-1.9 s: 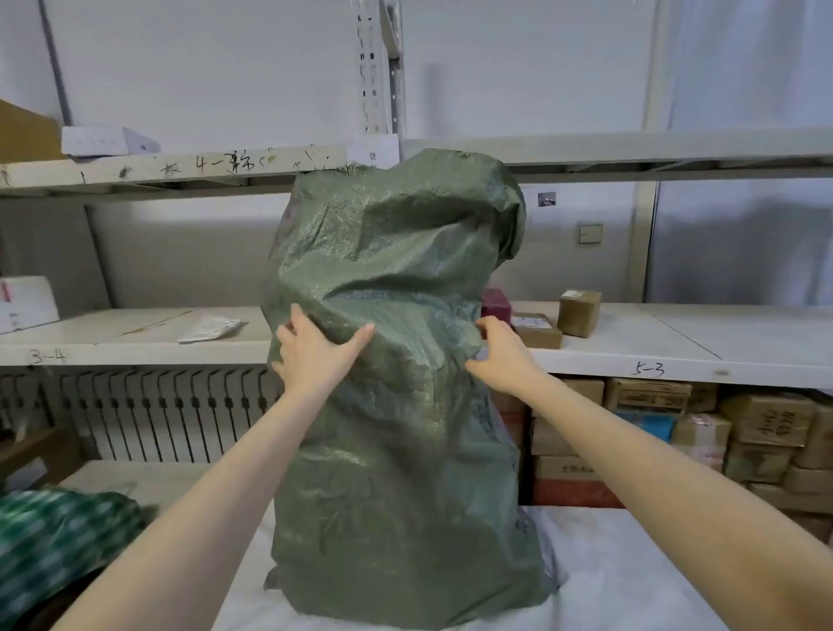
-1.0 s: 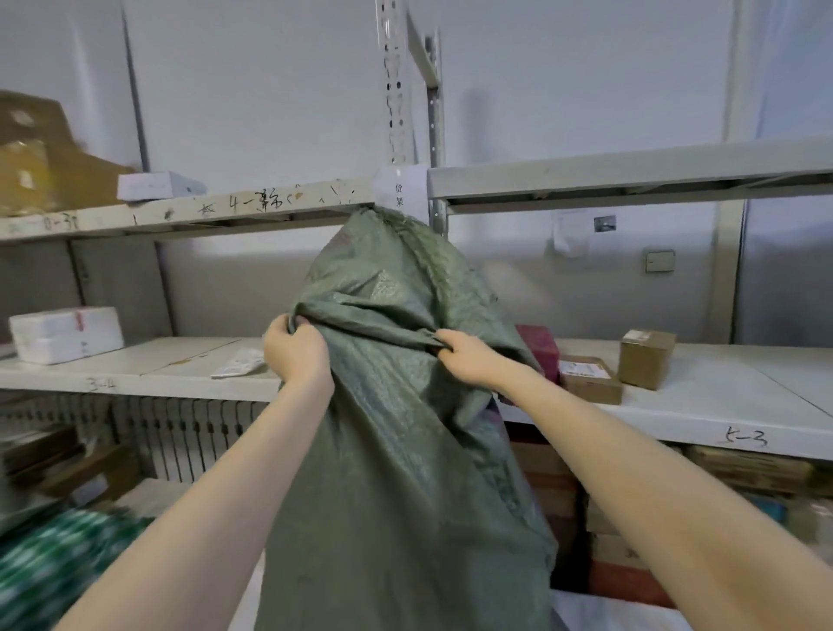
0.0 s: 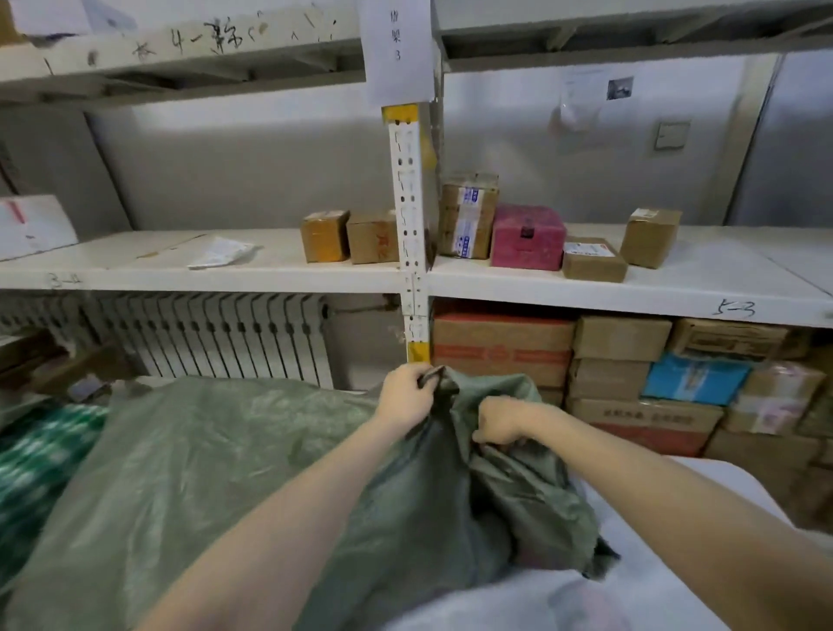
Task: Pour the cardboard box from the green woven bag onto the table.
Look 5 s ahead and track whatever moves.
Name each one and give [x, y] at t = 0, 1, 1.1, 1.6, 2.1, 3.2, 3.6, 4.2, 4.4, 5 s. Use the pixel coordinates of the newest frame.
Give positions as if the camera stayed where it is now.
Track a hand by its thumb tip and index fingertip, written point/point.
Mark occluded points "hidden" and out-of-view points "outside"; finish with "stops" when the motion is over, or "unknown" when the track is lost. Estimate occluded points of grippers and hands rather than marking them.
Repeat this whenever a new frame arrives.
green woven bag: [312, 501] [281, 538] [295, 539] [361, 546] [367, 530] [311, 501] [332, 436] [387, 328] [410, 347] [416, 344]
left hand: [435, 377]/[440, 388] [405, 500]/[405, 468] [400, 486]/[396, 458] [358, 522]/[334, 579] [287, 519]/[295, 541] [225, 531]/[232, 510] [213, 459]/[203, 458] [305, 389]/[316, 374] [353, 422]/[366, 408] [360, 419]/[285, 431]
right hand: [474, 438]/[493, 442] [422, 427]/[418, 419] [419, 467]/[416, 453] [452, 469]/[447, 477] [458, 482]/[455, 487] [365, 380]/[358, 386] [404, 342]/[401, 342] [513, 327]/[516, 335] [554, 327]/[520, 341] [539, 336]/[529, 330]

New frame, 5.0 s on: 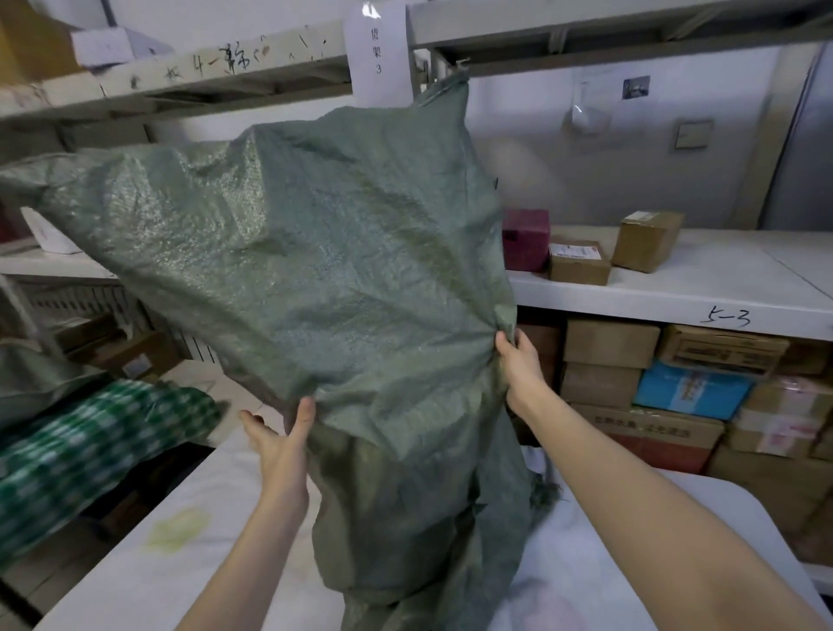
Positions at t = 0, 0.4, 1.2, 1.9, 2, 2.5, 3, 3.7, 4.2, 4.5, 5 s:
green woven bag: [371, 332] [366, 349] [401, 320] [412, 263] [412, 267] [384, 242] [405, 189] [428, 320] [424, 361] [368, 349] [341, 321]
left hand: [306, 393]/[249, 401] [288, 379]/[294, 385] [326, 398]/[323, 374] [334, 298]/[318, 263] [328, 293]/[314, 257] [302, 249]/[283, 215] [324, 211]/[308, 163] [371, 367]/[357, 337] [344, 359]/[340, 345] [280, 339]/[271, 332] [276, 272]/[254, 260]
right hand: [496, 330]/[490, 325] [471, 318]/[461, 316] [456, 357]/[482, 325] [485, 273]/[507, 247] [477, 267]/[502, 246] [455, 201]/[457, 195] [478, 154]/[496, 149] [483, 311]/[508, 299] [460, 423]/[459, 414] [404, 404]/[389, 407] [385, 329]/[377, 333]

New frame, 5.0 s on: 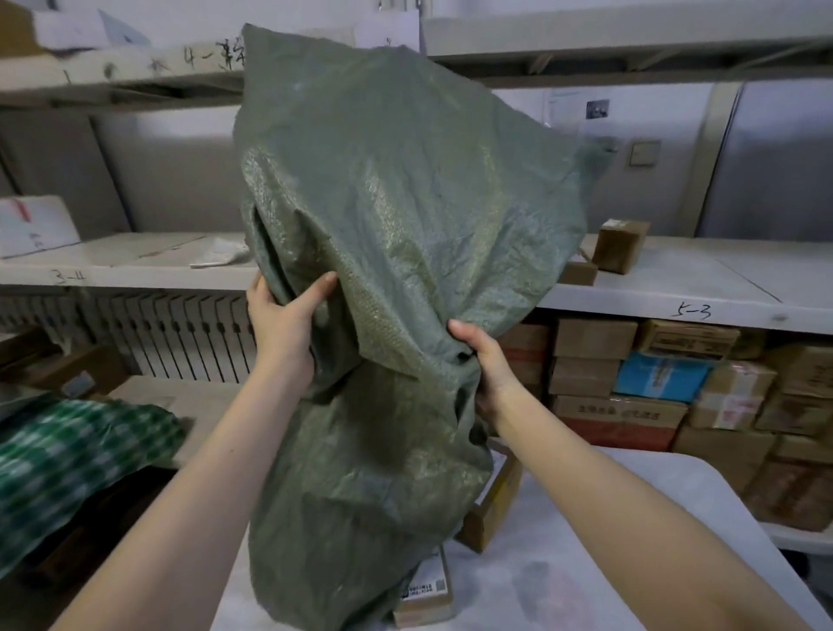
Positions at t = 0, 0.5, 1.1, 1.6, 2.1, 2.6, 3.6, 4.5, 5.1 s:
green woven bag: [391, 319] [466, 280] [517, 302] [498, 368] [499, 430] [528, 384] [561, 341] [536, 346] [556, 304]
left hand: [334, 270]/[293, 259] [428, 212]/[389, 202] [391, 212]/[402, 250] [389, 346]/[383, 337] [438, 319]/[426, 333] [423, 264]/[418, 247] [431, 140]/[438, 144] [449, 148]/[451, 150] [515, 34]/[498, 30]
right hand: [437, 325]/[422, 331] [546, 276]/[519, 279] [618, 354]/[605, 325] [632, 365]/[633, 305] [654, 336]/[647, 333] [733, 277]/[718, 267] [716, 204]/[712, 199] [652, 211]/[652, 215] [723, 158]/[729, 156]

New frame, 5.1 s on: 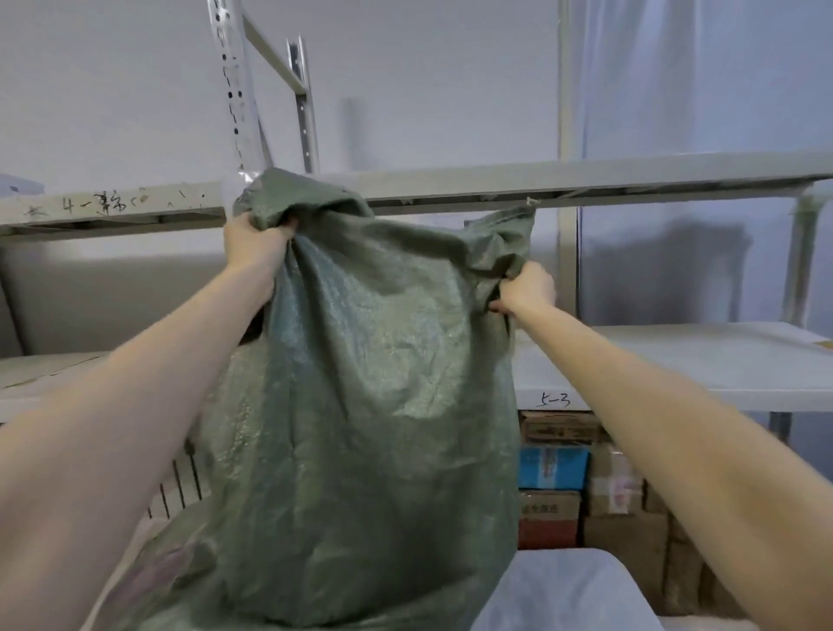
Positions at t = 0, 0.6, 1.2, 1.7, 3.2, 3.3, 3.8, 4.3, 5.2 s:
green woven bag: [371, 416] [389, 389] [397, 433] [392, 409] [426, 407] [426, 420] [435, 433] [436, 444] [462, 476]
left hand: [290, 204]/[275, 202] [342, 295]/[259, 300] [307, 343]/[306, 355] [318, 297]/[303, 292] [439, 322]/[405, 304] [414, 320]/[387, 312] [430, 299]/[423, 288] [371, 362]/[366, 370] [427, 384]/[390, 393]
right hand: [501, 280]/[505, 278] [519, 258]/[514, 252] [447, 389]/[471, 392] [489, 328]/[491, 312] [456, 283]/[453, 257] [449, 306]/[452, 279] [455, 372]/[463, 376] [436, 307]/[430, 295] [485, 378]/[481, 375]

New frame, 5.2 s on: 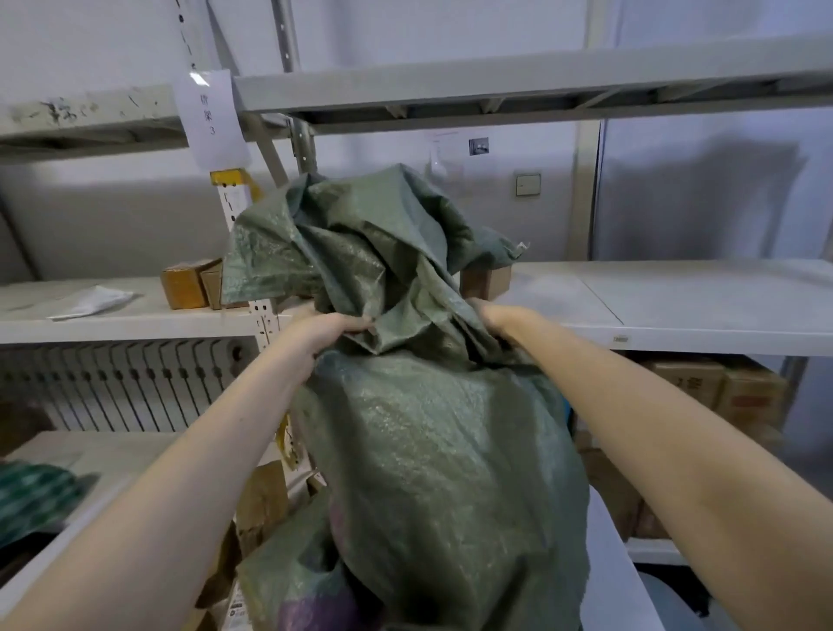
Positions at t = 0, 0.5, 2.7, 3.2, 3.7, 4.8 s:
green woven bag: [423, 410] [412, 310] [327, 359] [313, 390] [347, 396] [358, 448]
left hand: [384, 316]/[353, 326] [313, 164]/[305, 163] unknown
right hand: [455, 313]/[455, 310] [484, 198]/[476, 185] [344, 420]/[372, 340] [336, 366]/[376, 283] [382, 293]/[377, 290] [397, 338]/[403, 287]

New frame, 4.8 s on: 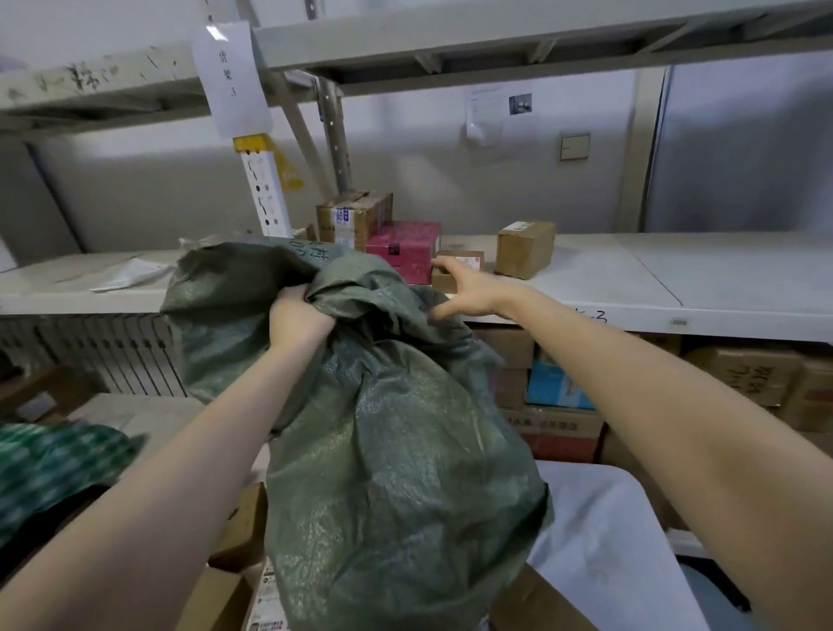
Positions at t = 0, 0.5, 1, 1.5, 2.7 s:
green woven bag: [384, 436] [379, 436] [379, 425] [378, 394] [373, 365]
left hand: [333, 288]/[336, 304] [343, 299]/[336, 291] [374, 370]/[258, 301] [355, 358]/[285, 317] [283, 253]/[294, 246]
right hand: [428, 319]/[435, 263] [394, 364]/[399, 341] [410, 267]/[399, 252] [428, 299]/[437, 274] [432, 264]/[426, 252]

